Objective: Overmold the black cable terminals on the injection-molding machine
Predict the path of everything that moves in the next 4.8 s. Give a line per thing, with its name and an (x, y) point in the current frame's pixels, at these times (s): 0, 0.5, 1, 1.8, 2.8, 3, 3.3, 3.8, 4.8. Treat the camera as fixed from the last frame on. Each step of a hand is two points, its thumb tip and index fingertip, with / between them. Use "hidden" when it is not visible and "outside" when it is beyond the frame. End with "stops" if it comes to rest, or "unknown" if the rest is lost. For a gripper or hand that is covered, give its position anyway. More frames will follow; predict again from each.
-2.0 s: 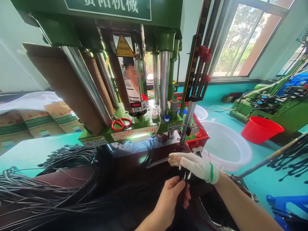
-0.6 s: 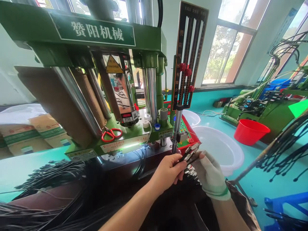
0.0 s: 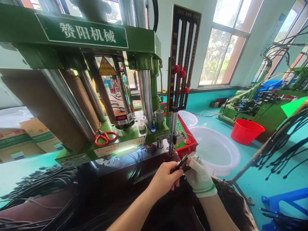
bunch of black cables with metal terminals: (183, 164) (182, 166) (182, 167) (172, 200) (149, 195) (160, 195) (162, 194) (149, 186) (148, 181)
long metal fixture bar: (148, 173) (148, 173) (148, 173) (148, 173) (164, 182) (167, 178) (164, 175) (165, 173) (165, 176)
left hand: (183, 170)/(181, 176) (182, 174)/(180, 176) (183, 177)/(180, 182) (179, 190)/(179, 201) (152, 190)/(154, 198) (167, 193)/(166, 195) (168, 193)/(168, 194) (155, 185)/(158, 190) (153, 180)/(153, 185)
right hand: (188, 159)/(189, 162) (185, 165)/(185, 164) (192, 160)/(189, 155) (165, 190)/(158, 179) (178, 193)/(181, 196) (176, 184)/(172, 181) (174, 183)/(168, 179) (174, 186)/(171, 176) (175, 187)/(172, 177)

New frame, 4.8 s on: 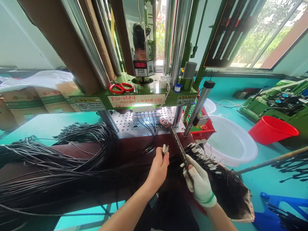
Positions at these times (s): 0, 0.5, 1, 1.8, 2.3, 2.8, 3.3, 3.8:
bunch of black cables with metal terminals: (165, 153) (172, 157) (171, 155) (172, 163) (171, 162) (169, 162) stops
long metal fixture bar: (182, 153) (178, 151) (180, 152) (177, 154) (175, 154) (174, 154) stops
left hand: (171, 154)/(169, 157) (177, 158)/(174, 162) (173, 152)/(171, 161) (159, 144)/(159, 150) (169, 150)/(164, 157) (158, 143)/(158, 151) (164, 146)/(158, 156) (164, 146)/(158, 156)

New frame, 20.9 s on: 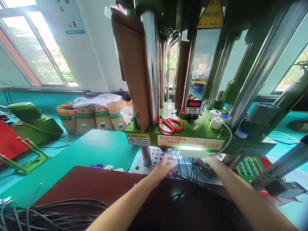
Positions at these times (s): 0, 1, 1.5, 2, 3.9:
bunch of black cables with metal terminals: (185, 172) (193, 177) (187, 170) (186, 173) (187, 173)
left hand: (176, 164)/(174, 158) outside/(145, 195) (174, 153)/(172, 148) (173, 152)/(174, 151) (184, 153)/(183, 151)
right hand: (194, 143)/(197, 141) (230, 219)/(217, 198) (195, 153)/(195, 155) (193, 151)/(192, 150) (183, 155)/(184, 150)

